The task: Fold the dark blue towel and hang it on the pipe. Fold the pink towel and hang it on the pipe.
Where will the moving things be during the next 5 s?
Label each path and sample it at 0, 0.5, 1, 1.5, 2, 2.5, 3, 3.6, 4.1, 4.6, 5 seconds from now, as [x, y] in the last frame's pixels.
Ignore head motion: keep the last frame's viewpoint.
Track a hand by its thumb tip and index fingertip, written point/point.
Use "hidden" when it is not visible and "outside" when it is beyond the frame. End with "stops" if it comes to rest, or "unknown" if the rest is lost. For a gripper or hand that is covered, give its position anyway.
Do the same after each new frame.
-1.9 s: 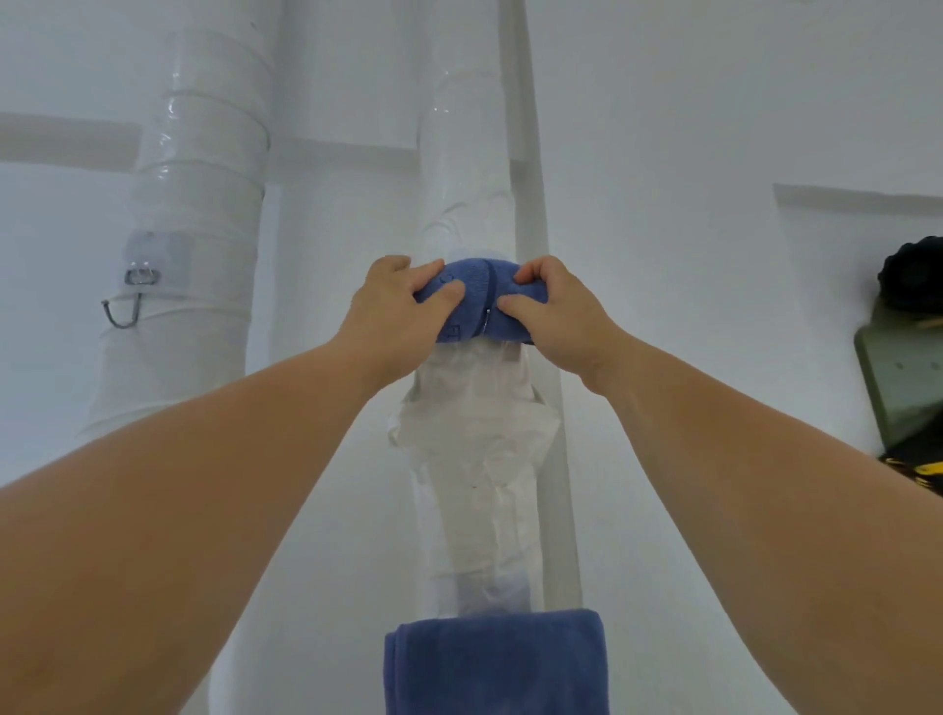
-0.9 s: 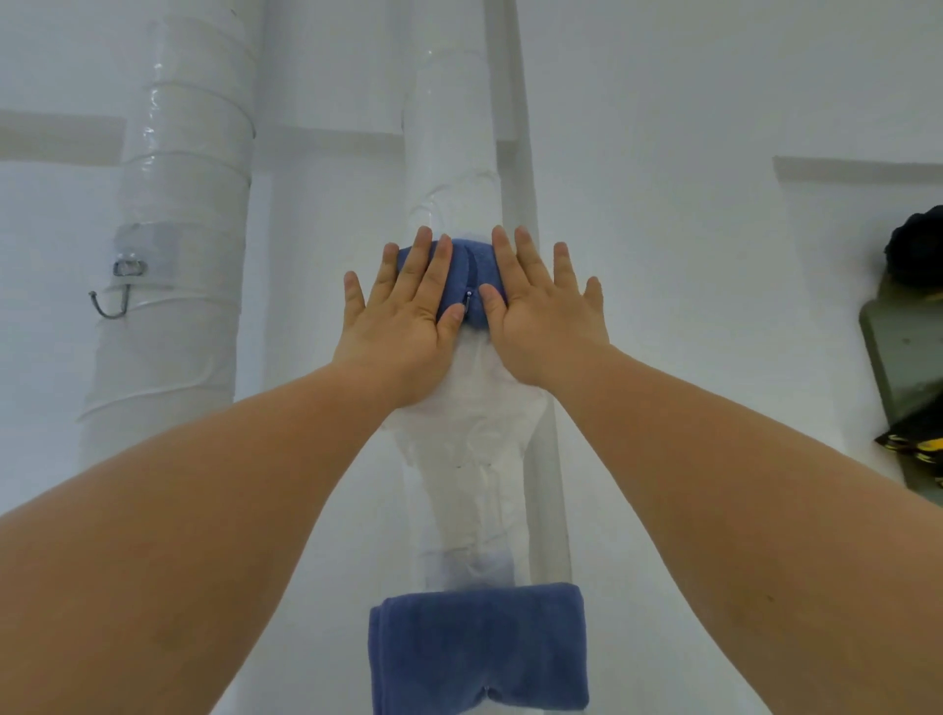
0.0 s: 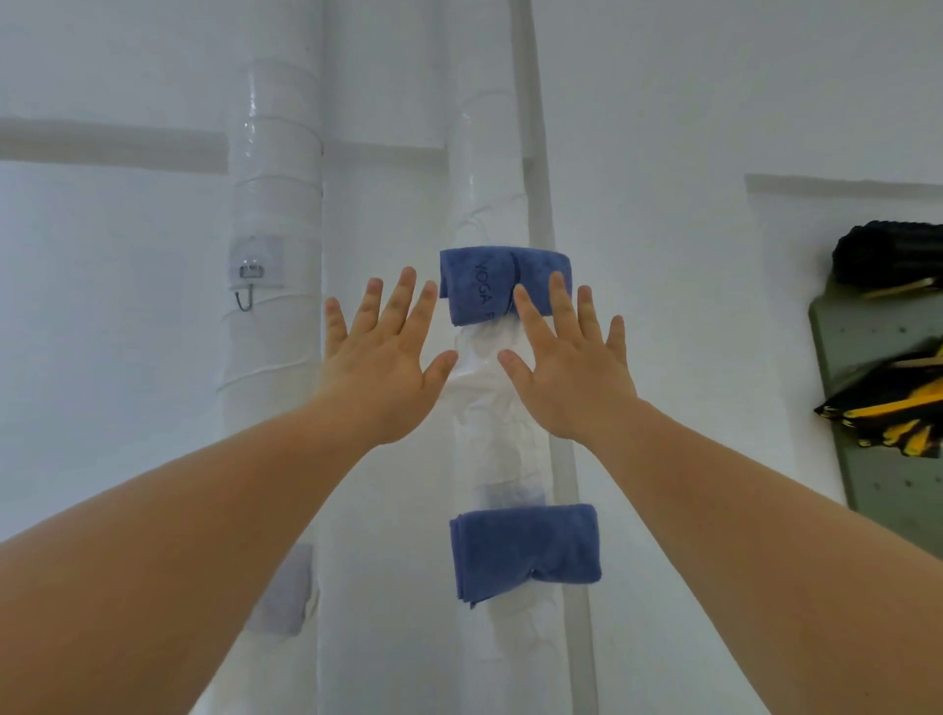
left hand: [450, 345]/[427, 275] [122, 521]/[154, 416] outside unknown
right hand: [504, 345]/[526, 284] [237, 502]/[282, 420] outside/[9, 548] unknown

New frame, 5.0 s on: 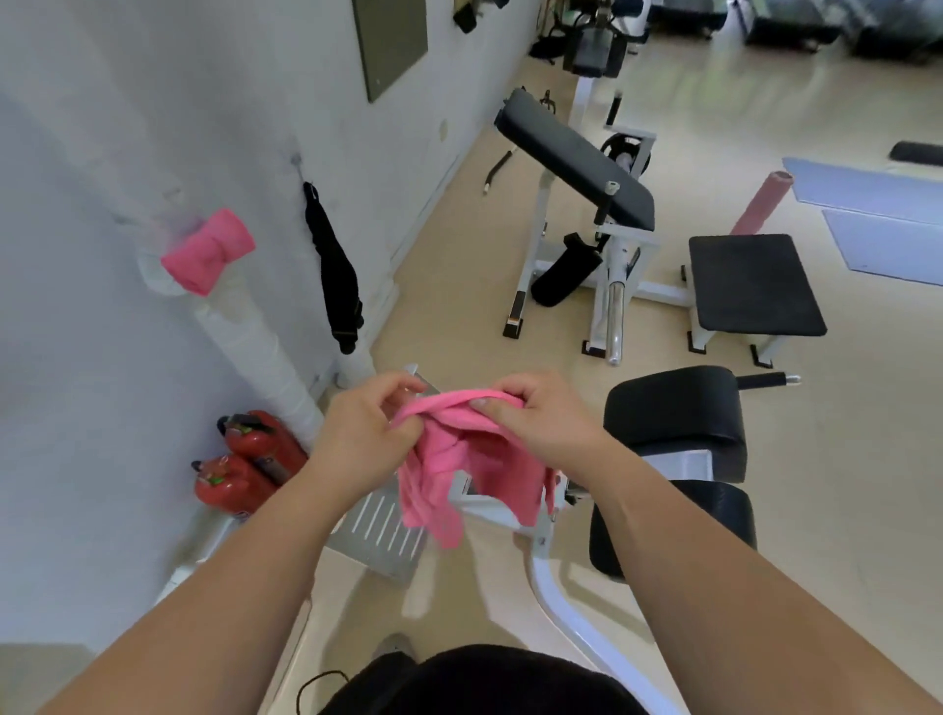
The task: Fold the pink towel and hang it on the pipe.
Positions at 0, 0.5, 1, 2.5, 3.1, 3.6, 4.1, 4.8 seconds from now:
pink towel: [464, 454] [229, 444] [253, 421] [274, 395] [257, 408] [260, 396] [256, 397] [236, 421]
left hand: [410, 418]/[428, 403] [286, 405]/[253, 430] [213, 409]/[218, 412] [231, 428]/[248, 430] [266, 416]/[281, 406] [301, 375]/[325, 393] [294, 394]/[327, 383] [304, 413]/[328, 406]
right hand: [475, 399]/[482, 420] [373, 421]/[368, 424] [403, 390]/[379, 403] [401, 348]/[408, 368] [338, 373]/[336, 383] [347, 390]/[327, 381] [309, 407]/[313, 401] [305, 422]/[322, 409]

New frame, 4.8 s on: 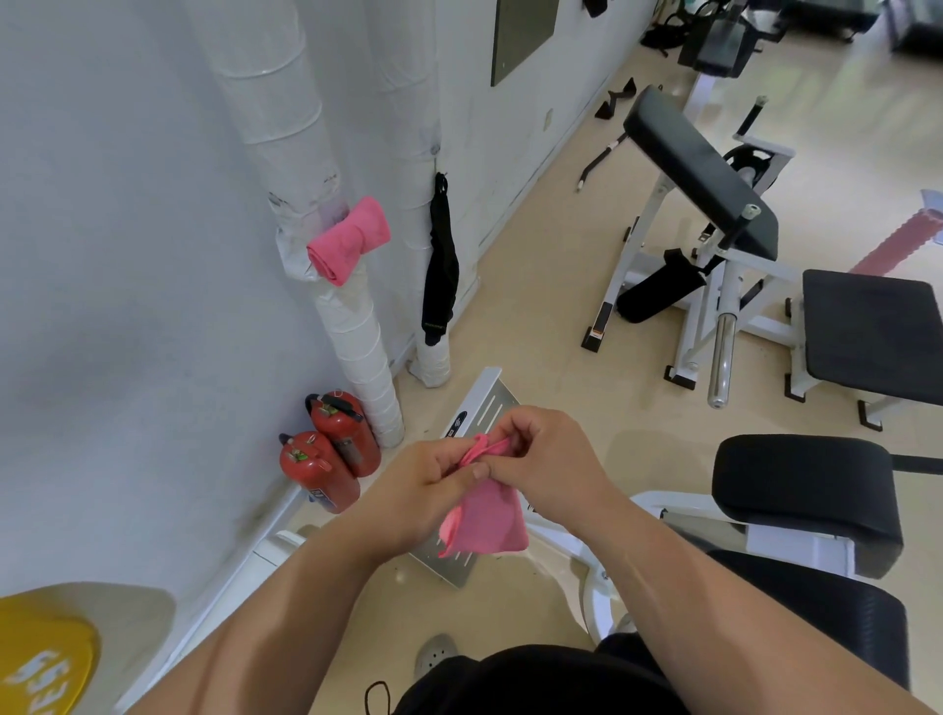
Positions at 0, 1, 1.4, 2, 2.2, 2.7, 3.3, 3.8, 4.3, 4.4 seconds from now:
pink towel: [488, 509] [423, 461] [456, 446] [483, 482] [474, 481] [467, 453] [477, 452] [493, 464] [432, 392] [422, 403]
left hand: [481, 461]/[506, 457] [301, 411]/[315, 433] [323, 400]/[348, 400] [439, 444]/[448, 474] [458, 430]/[483, 447] [451, 419]/[476, 407] [403, 408]/[428, 420] [466, 387]/[498, 394] [388, 319]/[431, 287] [363, 327]/[402, 289]
right hand: [477, 467]/[495, 456] [526, 421]/[542, 437] [570, 396]/[576, 357] [510, 432]/[523, 445] [472, 446]/[482, 453] [502, 435]/[471, 403] [514, 401]/[516, 398] [520, 406]/[542, 387] [475, 490]/[462, 465] [488, 484]/[478, 469]

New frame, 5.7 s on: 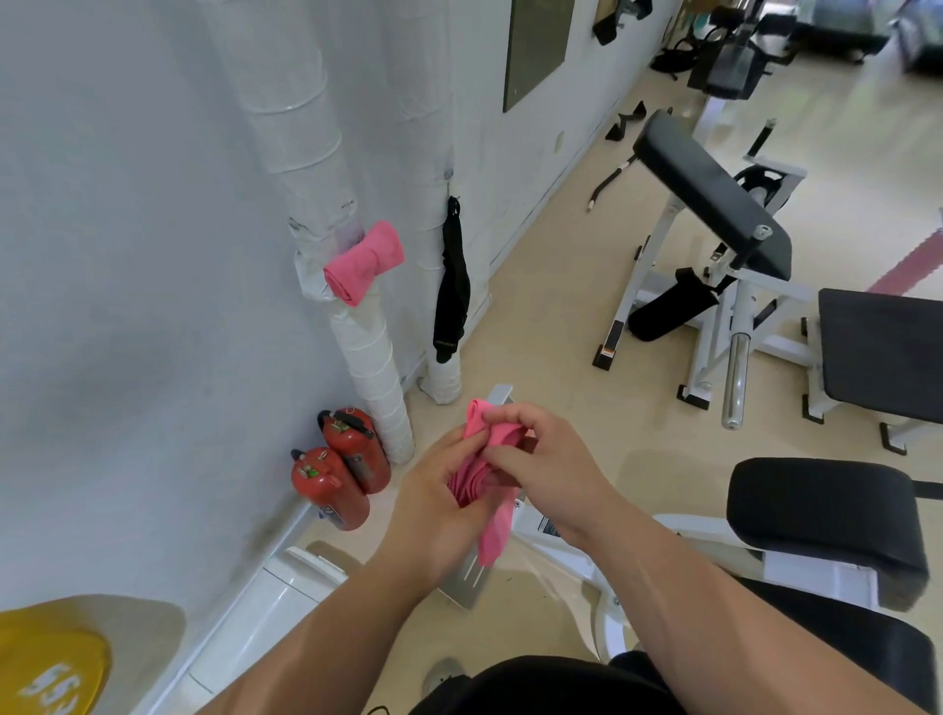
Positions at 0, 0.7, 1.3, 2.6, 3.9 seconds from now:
pink towel: [485, 475] [488, 473] [405, 366] outside hidden
left hand: [500, 484]/[506, 423] [449, 480]/[440, 417] [395, 405]/[383, 350] outside unknown
right hand: [489, 454]/[478, 419] [534, 414]/[536, 369] [446, 365]/[430, 329] outside unknown

